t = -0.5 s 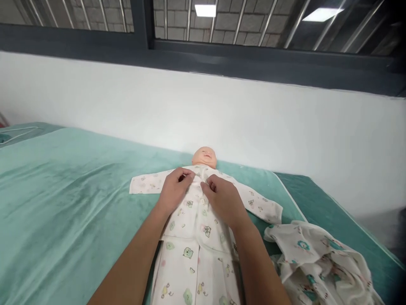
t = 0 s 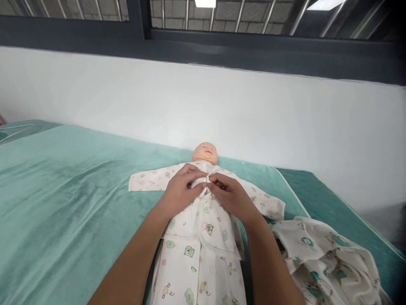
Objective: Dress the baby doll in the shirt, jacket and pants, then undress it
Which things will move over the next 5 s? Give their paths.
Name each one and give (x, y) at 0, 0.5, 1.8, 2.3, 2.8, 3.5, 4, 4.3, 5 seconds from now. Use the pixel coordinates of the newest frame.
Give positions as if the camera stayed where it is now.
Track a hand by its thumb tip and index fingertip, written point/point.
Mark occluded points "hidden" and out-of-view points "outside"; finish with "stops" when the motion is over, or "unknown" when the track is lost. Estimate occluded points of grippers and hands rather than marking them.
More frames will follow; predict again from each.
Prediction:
baby shirt with pale green animal print: (203, 208) (203, 203) (239, 201) (245, 192) (165, 192) (168, 200) (167, 202) (164, 198) (243, 210)
left hand: (205, 182)/(210, 176) (202, 182)/(207, 179) (158, 172)/(155, 171) (181, 170)/(181, 165) (163, 168)/(167, 168) (154, 171)/(163, 165) (162, 173)/(166, 162) (156, 174)/(162, 166) (235, 186)/(235, 187)
right hand: (210, 183)/(215, 190) (213, 178)/(215, 184) (255, 190)/(261, 189) (221, 173)/(217, 166) (205, 164)/(203, 160) (188, 167)/(187, 165) (177, 170)/(178, 167) (216, 165)/(212, 162) (249, 186)/(245, 180)

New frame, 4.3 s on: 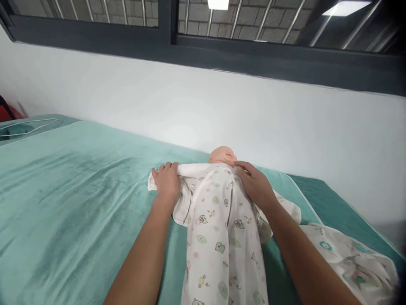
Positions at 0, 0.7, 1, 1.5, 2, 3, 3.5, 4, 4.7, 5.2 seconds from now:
baby doll: (220, 182) (216, 182) (213, 181) (203, 173) (210, 179) (213, 190) stops
baby shirt with pale green animal print: (183, 197) (258, 213) (258, 217) (254, 212) (257, 215) (264, 220) stops
baby pants with pale green animal print: (225, 241) (225, 241) (225, 241) (225, 241) (225, 241) (214, 265) (211, 276) (212, 288) (215, 290) (217, 304)
left hand: (174, 173)/(179, 166) (252, 190)/(251, 191) (251, 193)/(252, 187) (231, 178)/(241, 168) (247, 187)/(248, 180) (216, 186)/(208, 190) (194, 209)/(185, 211) (192, 213)/(182, 219) (202, 269)/(187, 257) outside/(199, 269)
right hand: (236, 169)/(230, 165) (265, 190)/(260, 184) (267, 191)/(261, 186) (278, 194)/(278, 186) (279, 186)/(280, 183) (222, 188)/(232, 196) (238, 220)/(243, 222) (239, 229)/(246, 236) (238, 252)/(243, 260) outside/(239, 289)

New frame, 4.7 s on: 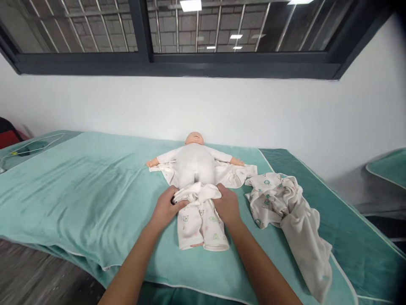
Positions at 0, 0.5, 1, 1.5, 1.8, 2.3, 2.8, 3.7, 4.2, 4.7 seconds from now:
baby doll: (195, 159) (195, 159) (195, 159) (195, 159) (195, 159) (195, 159) (195, 159) (195, 157) (144, 144) (135, 146)
baby pants with pale green animal print: (200, 216) (199, 222) (202, 248) outside hidden hidden (126, 192) (153, 187) stops
left hand: (189, 199)/(181, 198) (199, 248)/(187, 200) (180, 242)/(188, 215) unknown
right hand: (213, 193)/(216, 197) (209, 244)/(210, 205) (218, 241)/(224, 239) outside/(210, 265) unknown

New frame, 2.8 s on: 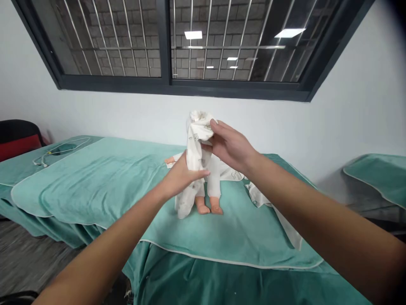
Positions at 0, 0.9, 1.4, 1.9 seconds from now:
baby doll: (208, 163) (205, 157) (164, 146) (157, 147)
baby pants with pale green animal print: (194, 157) (175, 177) stops
left hand: (209, 168)/(203, 149) (202, 158)/(203, 161) (157, 145)/(160, 152) (151, 155)/(147, 156)
right hand: (212, 122)/(204, 129) (203, 144)/(208, 145) (169, 135)/(171, 137) (179, 141)/(181, 148)

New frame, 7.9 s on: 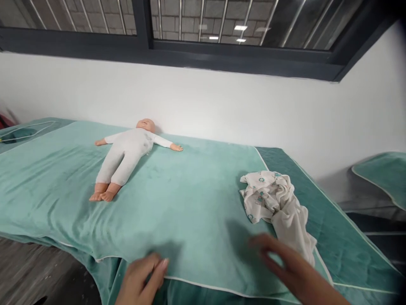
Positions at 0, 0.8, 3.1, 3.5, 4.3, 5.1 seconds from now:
baby pants with teal print: (263, 192) (264, 189) hidden (203, 189) (188, 208) (330, 185)

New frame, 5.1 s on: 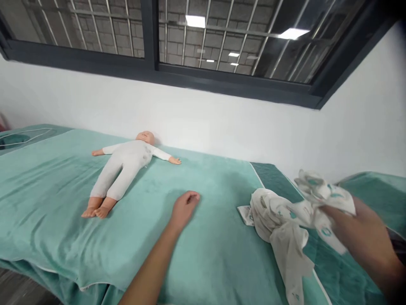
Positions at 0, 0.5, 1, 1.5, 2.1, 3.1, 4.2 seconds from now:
baby pants with teal print: (320, 203) (303, 248) (287, 233) (275, 222) (289, 230) hidden (281, 240)
white baby jacket: (282, 233) (294, 260) (272, 238) (249, 241) (241, 253) (229, 248) (194, 218)
left hand: (200, 195)/(201, 197) (262, 218)/(259, 217) (186, 194)/(179, 194) (183, 195)/(183, 194) (166, 198)/(163, 197) (189, 200)/(193, 198) (162, 175)/(154, 171)
right hand: (319, 201)/(320, 196) (301, 256)/(295, 240) unknown

